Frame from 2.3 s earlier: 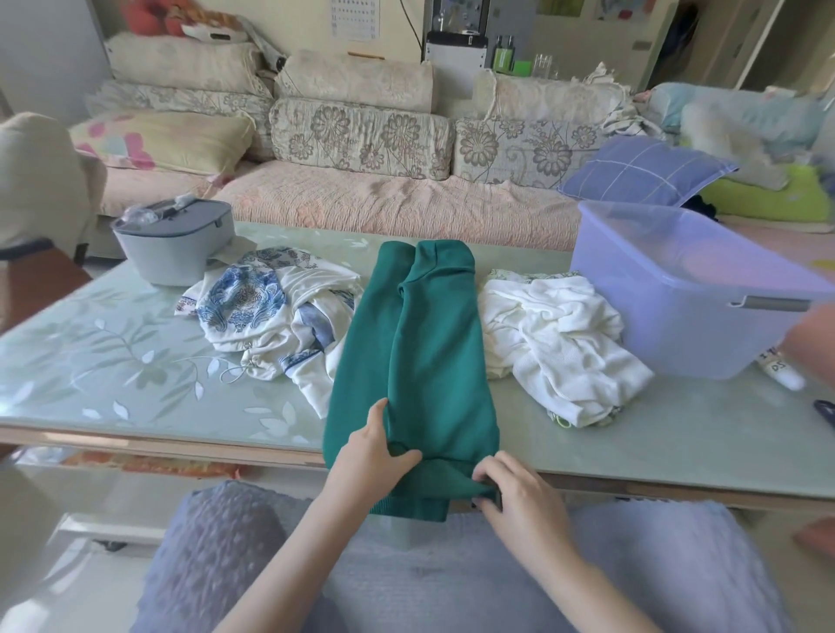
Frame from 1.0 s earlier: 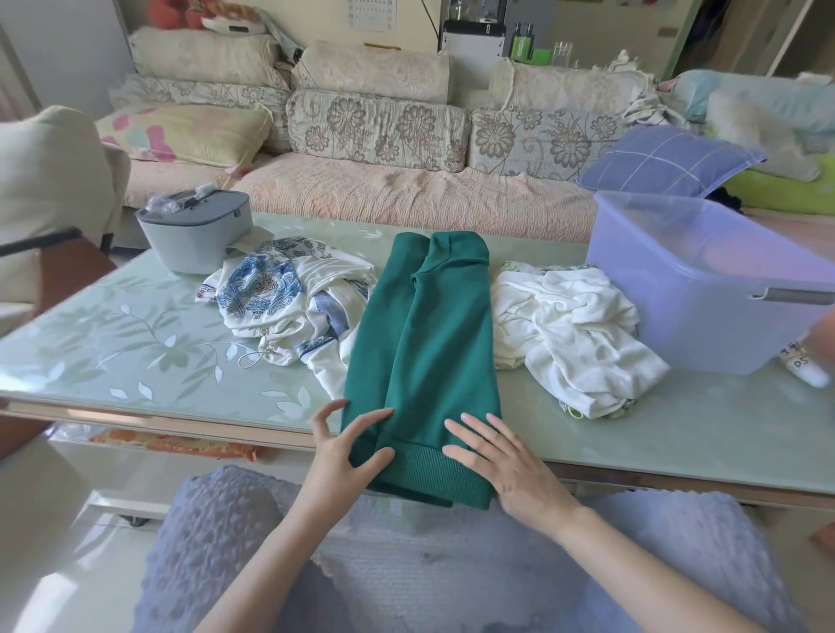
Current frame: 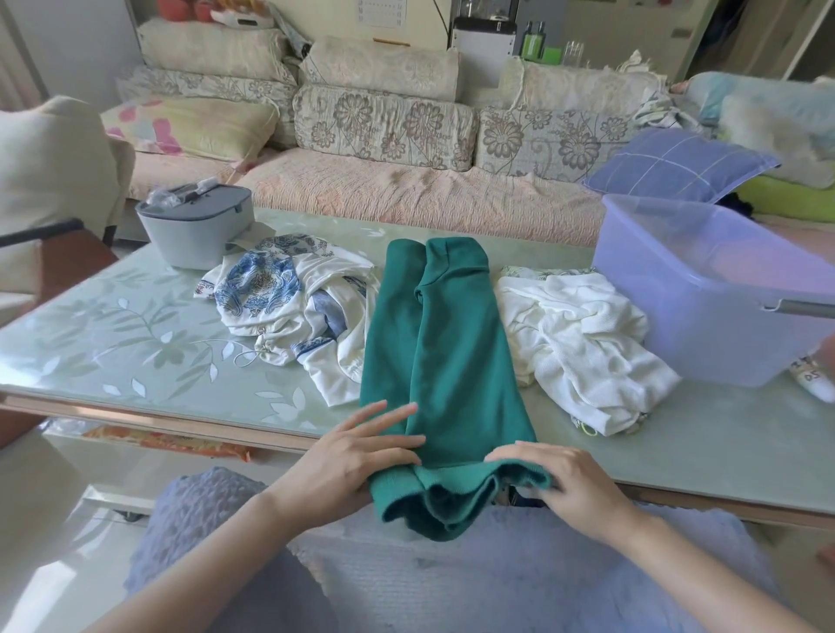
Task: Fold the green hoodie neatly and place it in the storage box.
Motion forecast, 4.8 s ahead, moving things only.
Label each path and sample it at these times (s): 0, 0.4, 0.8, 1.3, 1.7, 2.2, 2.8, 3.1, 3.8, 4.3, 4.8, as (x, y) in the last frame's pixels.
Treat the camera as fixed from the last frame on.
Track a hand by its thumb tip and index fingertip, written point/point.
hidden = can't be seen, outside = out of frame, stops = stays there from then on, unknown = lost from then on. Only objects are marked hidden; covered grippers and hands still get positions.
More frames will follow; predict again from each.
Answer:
green hoodie: (444, 372) (441, 358) (441, 359) (441, 355) (441, 356) (448, 340) (441, 348) (439, 347) (443, 352) (438, 347) (442, 304)
left hand: (397, 479)/(420, 459) (402, 356)/(398, 378) (392, 359)/(374, 366) (413, 451)/(421, 369) (390, 443)/(395, 370) (393, 328)/(379, 344) (375, 324)/(357, 334) (364, 330)/(358, 341) (403, 433)/(403, 328) (385, 424)/(384, 337) (377, 250)/(372, 268)
right hand: (517, 476)/(489, 453) (496, 351)/(499, 365) (488, 355)/(504, 369) (485, 443)/(476, 369) (491, 452)/(488, 388) (511, 352)/(492, 347) (494, 337)/(502, 331) (510, 317)/(510, 336) (500, 435)/(499, 328) (499, 397)/(493, 346) (503, 265)/(492, 285)

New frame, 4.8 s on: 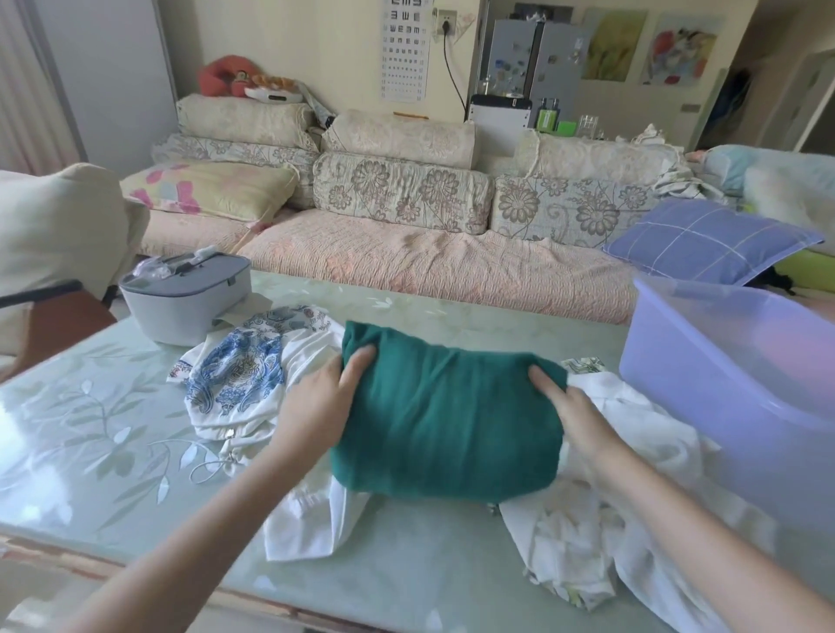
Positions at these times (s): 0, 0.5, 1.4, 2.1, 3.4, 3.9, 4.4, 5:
green hoodie: (447, 418) (436, 433) (430, 452) (428, 454) (457, 398) (641, 252) (756, 233) (770, 279)
left hand: (369, 352)/(364, 366) (370, 363)/(351, 383) (366, 408)/(380, 391) (362, 422)/(358, 407) (385, 361)/(386, 337) (561, 220)/(552, 199) (708, 219)/(692, 206) (749, 268)/(705, 256)
right hand: (523, 372)/(510, 392) (494, 388)/(508, 388) (478, 404)/(473, 386) (478, 424)/(481, 405) (518, 379)/(517, 342) (714, 228)/(699, 196) outside/(808, 199) (827, 271)/(808, 266)

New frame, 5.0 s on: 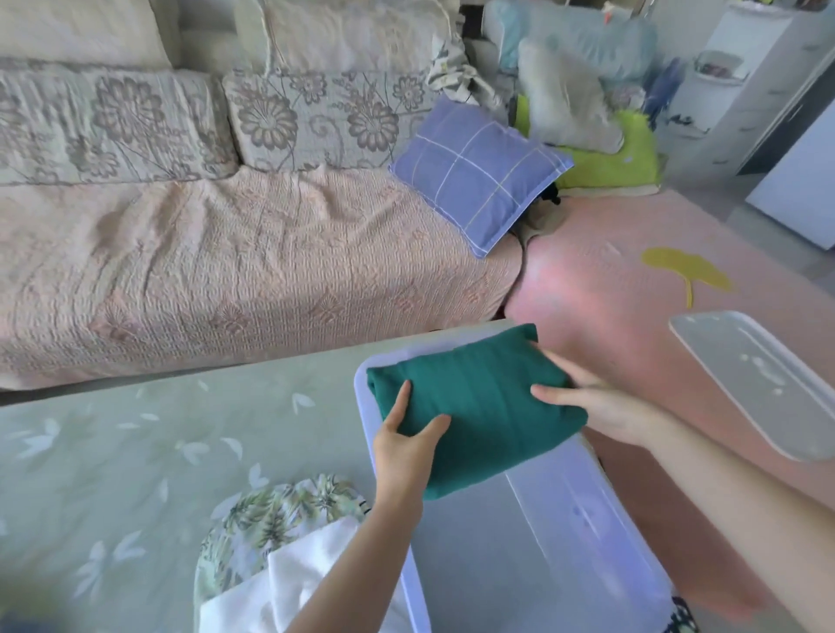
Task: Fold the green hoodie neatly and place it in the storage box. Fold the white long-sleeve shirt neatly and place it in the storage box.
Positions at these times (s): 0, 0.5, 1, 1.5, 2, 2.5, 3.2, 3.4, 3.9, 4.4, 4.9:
green hoodie: (476, 407) (452, 422) (446, 434) (447, 439) (474, 454) stops
white long-sleeve shirt: (290, 585) (290, 585) (290, 585) (290, 585) (290, 585) (290, 585) outside outside outside outside outside
left hand: (449, 413)/(413, 374) (434, 464)/(402, 400) (414, 461)/(395, 414) (414, 474)/(392, 408) (370, 436)/(385, 405) outside/(240, 624) outside outside outside outside outside
right hand: (526, 397)/(522, 346) (496, 446)/(491, 377) (487, 459)/(475, 370) (490, 466)/(461, 385) (455, 445)/(455, 390) outside/(299, 599) (249, 630)/(268, 595) outside outside outside outside

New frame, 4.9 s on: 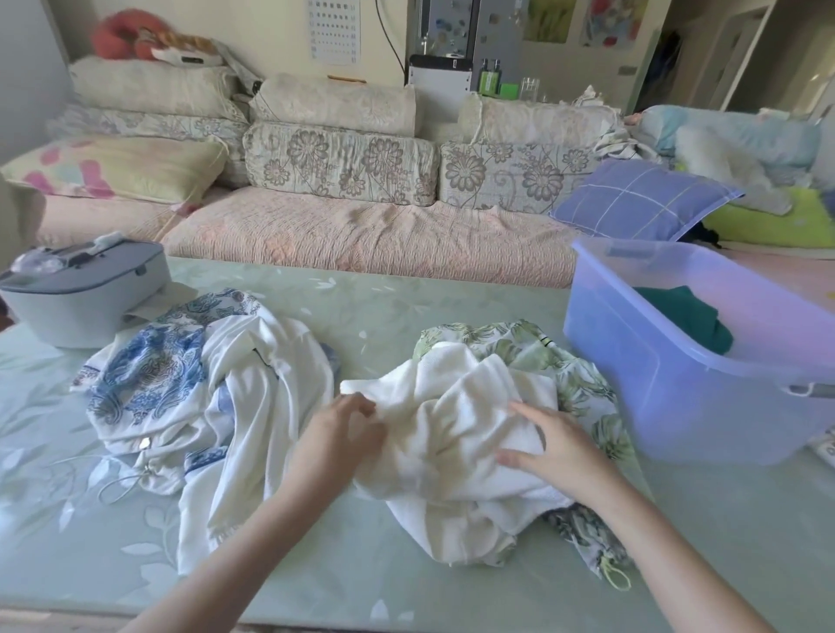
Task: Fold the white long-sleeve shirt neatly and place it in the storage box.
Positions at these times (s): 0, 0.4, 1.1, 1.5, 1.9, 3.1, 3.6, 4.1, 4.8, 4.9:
white long-sleeve shirt: (450, 444) (448, 423) (436, 434) (424, 426) (443, 416) (402, 413) (409, 414) (440, 403) (440, 418) (445, 419)
left hand: (392, 421)/(378, 419) (333, 386)/(317, 376) (383, 431)/(396, 387) (377, 424)/(383, 365) (358, 420)/(379, 396) (367, 320)/(354, 316) (379, 402)/(375, 385) (367, 391)/(353, 404) (403, 425)/(410, 412) (389, 410)/(396, 407)
right hand: (492, 457)/(504, 401) (554, 354)/(554, 350) (502, 386)/(501, 385) (439, 321)/(448, 289) (537, 393)/(518, 375) (490, 426)/(460, 417) (413, 445)/(406, 396) (551, 387)/(522, 379) (474, 442)/(463, 435) (489, 433)/(476, 434)

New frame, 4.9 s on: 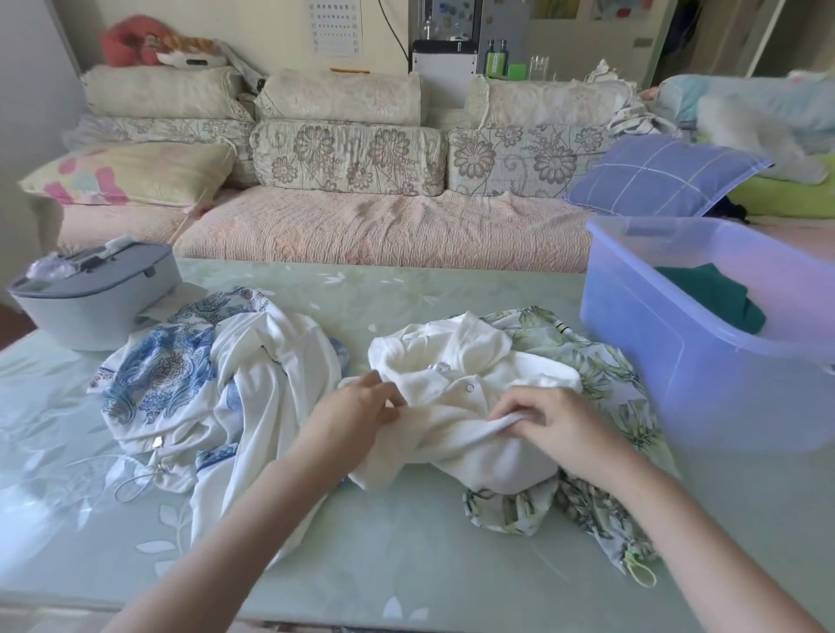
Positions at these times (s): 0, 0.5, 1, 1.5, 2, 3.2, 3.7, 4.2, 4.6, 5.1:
white long-sleeve shirt: (454, 411) (446, 456) (440, 459) (431, 458) (422, 441) (454, 433) (442, 438) (435, 433) (419, 421) (422, 435)
left hand: (396, 403)/(404, 400) (351, 408)/(359, 423) (392, 398)/(380, 391) (404, 371)/(378, 309) (386, 328)/(367, 333) (412, 439)/(399, 408) (356, 376)/(361, 386) (362, 360)/(359, 367) (313, 307)/(284, 303) (347, 404)/(319, 393)
right hand: (501, 424)/(486, 426) (567, 424)/(541, 445) (479, 461)/(483, 420) (457, 402)/(462, 399) (452, 335)/(463, 340) (588, 323)/(595, 326) (522, 342)/(533, 324) (494, 345)/(502, 348) (508, 357)/(510, 348) (401, 355)/(384, 342)

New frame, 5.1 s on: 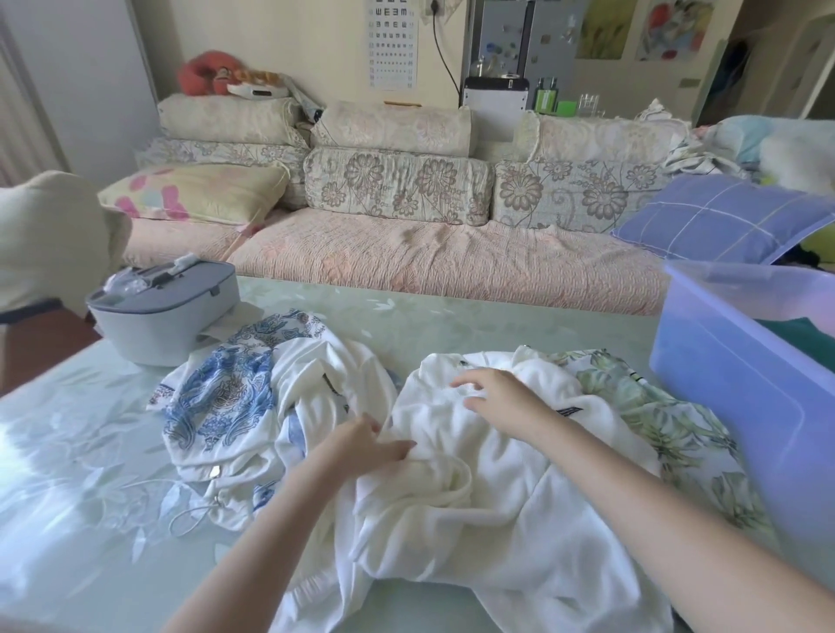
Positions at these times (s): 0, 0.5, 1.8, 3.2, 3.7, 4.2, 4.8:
white long-sleeve shirt: (489, 489) (487, 490) (419, 475) (391, 475) (413, 483) (390, 467) (404, 471)
left hand: (410, 448)/(377, 431) (381, 375)/(378, 394) (224, 356)/(228, 350) (159, 441)/(132, 411) (329, 522)/(322, 476) (199, 354)/(200, 359) (250, 405)/(270, 394)
right hand: (468, 398)/(449, 381) (474, 344)/(466, 342) (404, 359)/(413, 363) (396, 346)/(410, 349) (385, 442)/(375, 430) (330, 334)/(326, 319) (373, 389)/(368, 371)

